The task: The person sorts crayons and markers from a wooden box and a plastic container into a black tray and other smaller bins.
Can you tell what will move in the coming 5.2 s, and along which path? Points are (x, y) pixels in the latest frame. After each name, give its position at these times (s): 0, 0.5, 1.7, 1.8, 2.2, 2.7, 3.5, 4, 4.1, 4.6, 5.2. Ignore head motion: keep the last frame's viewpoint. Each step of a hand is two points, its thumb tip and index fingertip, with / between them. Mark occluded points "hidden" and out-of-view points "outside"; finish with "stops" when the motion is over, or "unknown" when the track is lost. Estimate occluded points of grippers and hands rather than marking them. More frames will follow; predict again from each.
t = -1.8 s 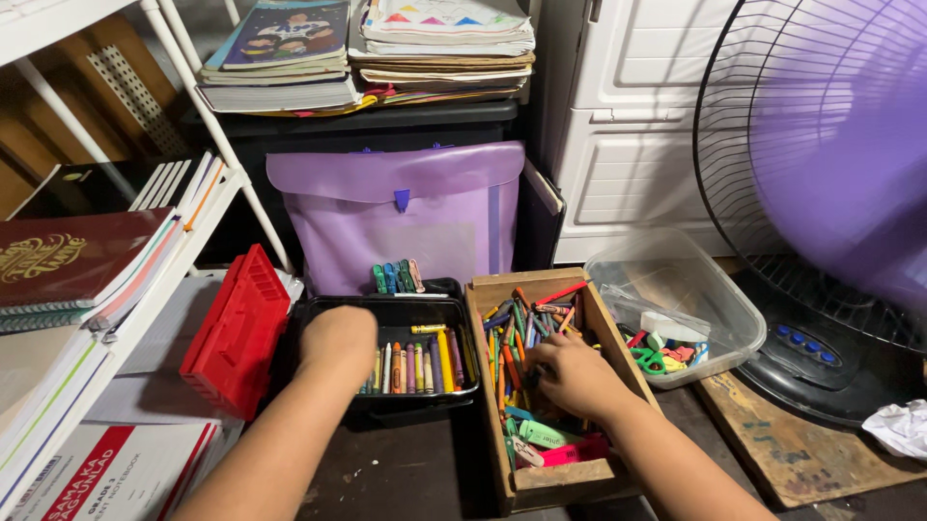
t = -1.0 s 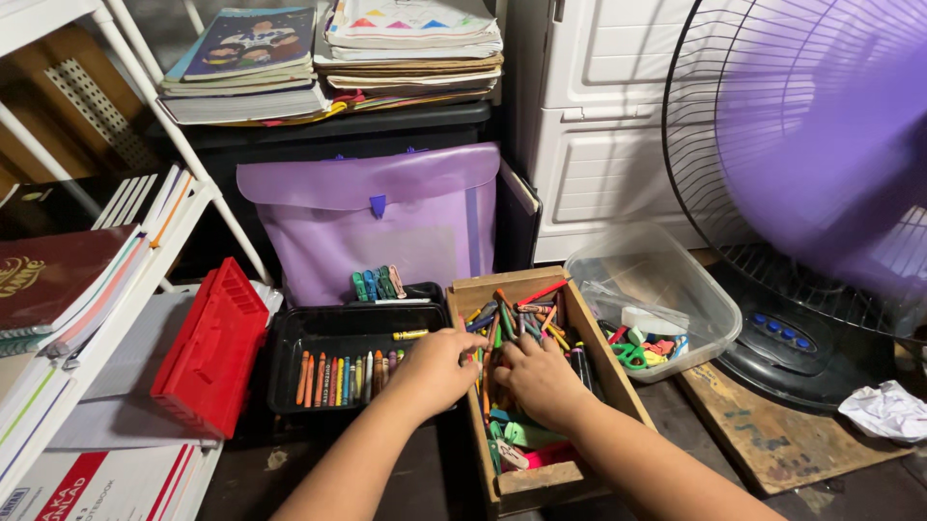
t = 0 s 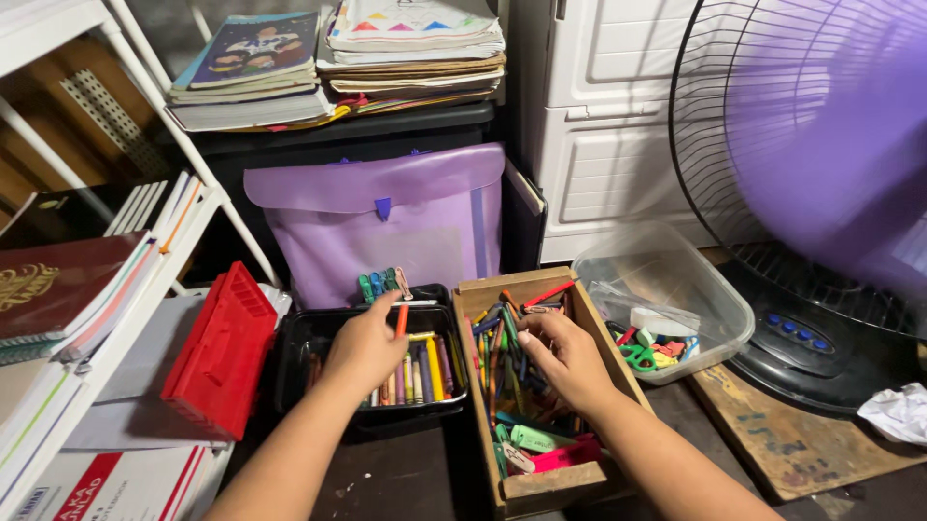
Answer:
thick orange crayon: (401, 320) (432, 360) (433, 380) stops
small dark gray stick: hidden hidden hidden hidden (549, 314) (627, 293) hidden hidden hidden hidden hidden
left hand: (403, 338)/(399, 296) (437, 374)/(435, 351) (495, 375)/(502, 326) (492, 374)/(497, 325) (498, 376)/(499, 333) (497, 375)/(502, 339) (497, 377)/(503, 342) (496, 375)/(499, 337) (496, 374)/(498, 336) (496, 372)/(497, 334) (460, 330)/(461, 323)
right hand: (523, 338)/(523, 326) (515, 343)/(517, 335) (516, 423)/(511, 403) (515, 424)/(510, 404) (545, 323)/(546, 318) (626, 297)/(635, 269) (591, 320)/(589, 289) (523, 360)/(532, 334) (528, 359)/(538, 337) (528, 356)/(535, 347) (494, 344)/(502, 327)

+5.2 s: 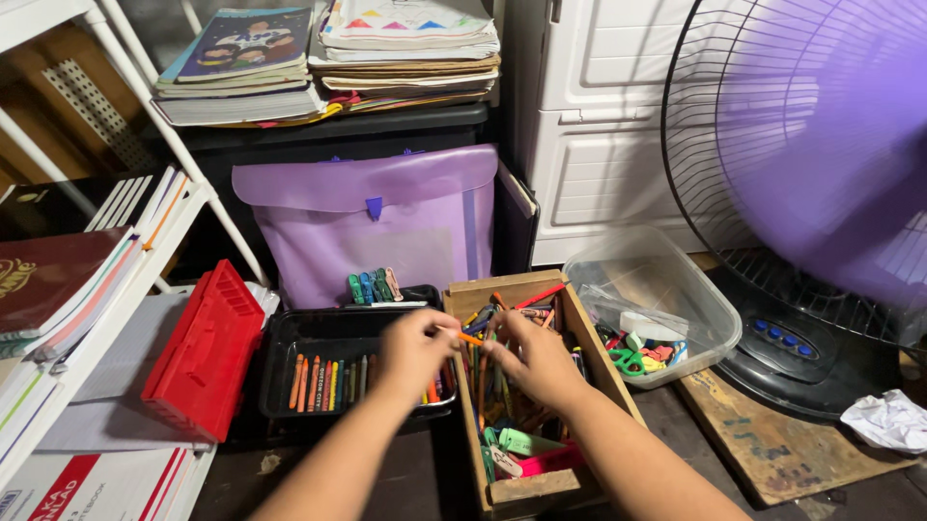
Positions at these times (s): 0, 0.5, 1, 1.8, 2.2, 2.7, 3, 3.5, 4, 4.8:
short orange pencil: (463, 337) (384, 344) (376, 346) stops
light orange crayon: hidden hidden hidden hidden (479, 339) (408, 330) hidden hidden hidden hidden
left hand: (454, 332)/(455, 325) (366, 341)/(379, 335) (433, 346)/(443, 332) (460, 357)/(473, 343) (479, 354)/(473, 330) (414, 342)/(408, 340) (425, 360)/(417, 364) (458, 349)/(454, 322) (459, 337)/(462, 330) (467, 328)/(466, 318)
right hand: (488, 346)/(496, 329) (510, 342)/(512, 332) (496, 392)/(475, 391) (494, 380)/(485, 375) (486, 360)/(484, 341) (492, 344)/(494, 330) (505, 331)/(507, 321) (506, 344)/(500, 332) (501, 371)/(486, 366) (481, 353)/(485, 333)

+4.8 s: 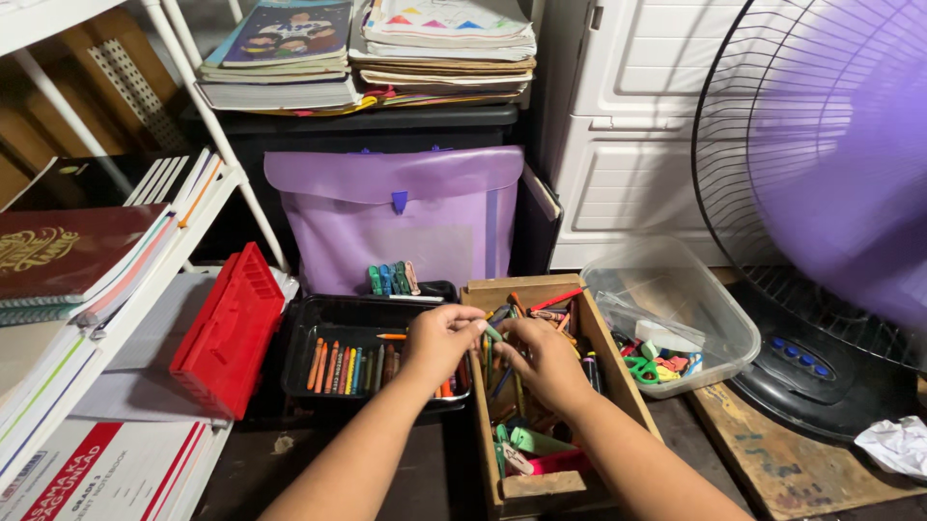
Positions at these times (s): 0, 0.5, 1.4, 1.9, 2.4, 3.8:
left hand: (483, 325)/(482, 315) (429, 354)/(424, 348) (446, 348)/(444, 321) (475, 351)/(469, 335) (501, 344)/(497, 334) (432, 339)/(424, 314)
right hand: (497, 349)/(502, 330) (523, 323)/(523, 311) (517, 368)/(521, 366) (511, 383)/(522, 372) (501, 346)/(515, 340) (528, 316)/(534, 309)

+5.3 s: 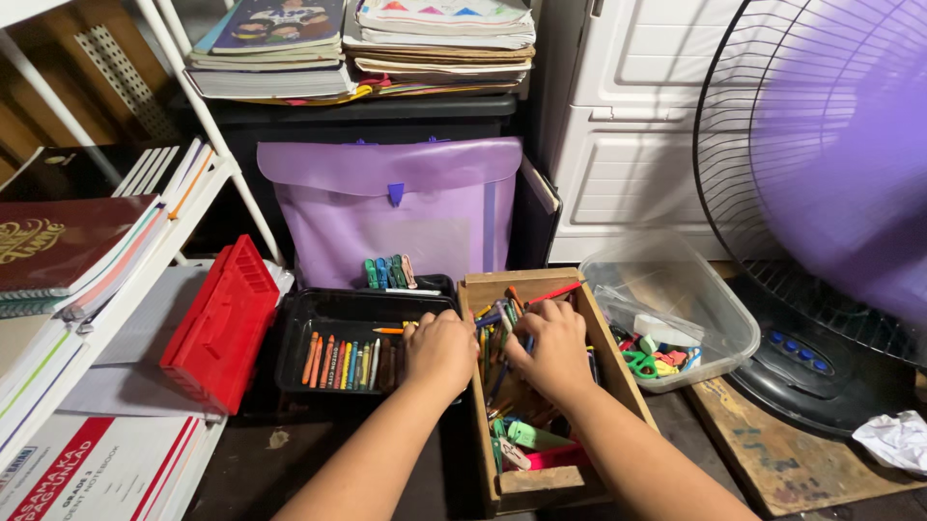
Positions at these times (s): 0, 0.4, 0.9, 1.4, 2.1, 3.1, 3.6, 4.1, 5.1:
grayish crayon: hidden (485, 323) (419, 301) hidden hidden hidden hidden hidden hidden
left hand: (474, 340)/(471, 334) (483, 321)/(479, 311) (412, 280)/(406, 278) (419, 346)/(414, 337) (473, 329)/(474, 330) (469, 321)/(471, 324) (462, 299)/(458, 296) (419, 336)/(407, 334) (467, 340)/(466, 343)
right hand: (511, 340)/(520, 333) (495, 347)/(502, 332) (502, 337)/(516, 321) (515, 326)/(524, 316) (548, 326)/(552, 317) (515, 343)/(530, 338) (496, 338)/(508, 322) (512, 325)/(520, 317) (556, 320)/(558, 310)

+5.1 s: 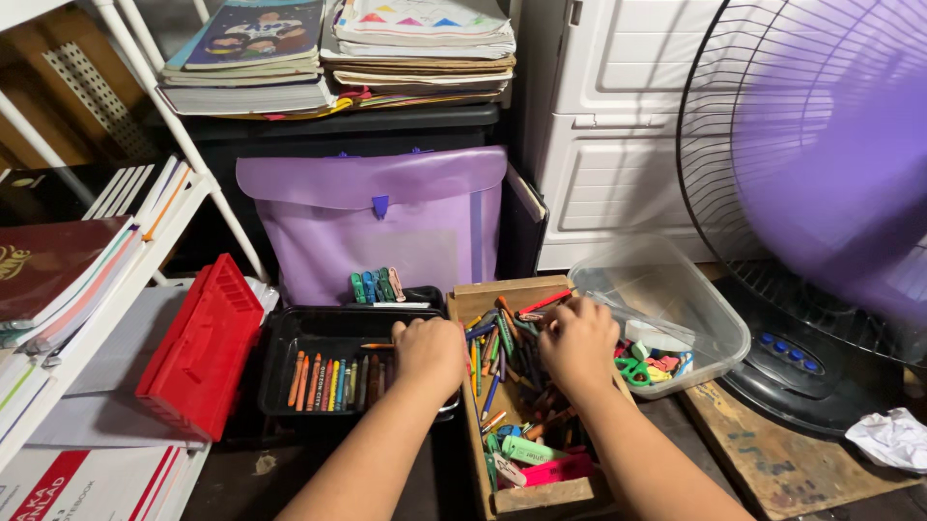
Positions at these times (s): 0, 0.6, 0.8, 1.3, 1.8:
left hand: (458, 355)/(457, 358) (456, 346)/(456, 346) (456, 345)/(457, 348) (464, 342)/(454, 346) (424, 304)/(415, 304)
right hand: (548, 331)/(549, 320) (505, 362)/(505, 344) (511, 362)/(505, 351) (514, 354)/(503, 341) (488, 379)/(480, 343)

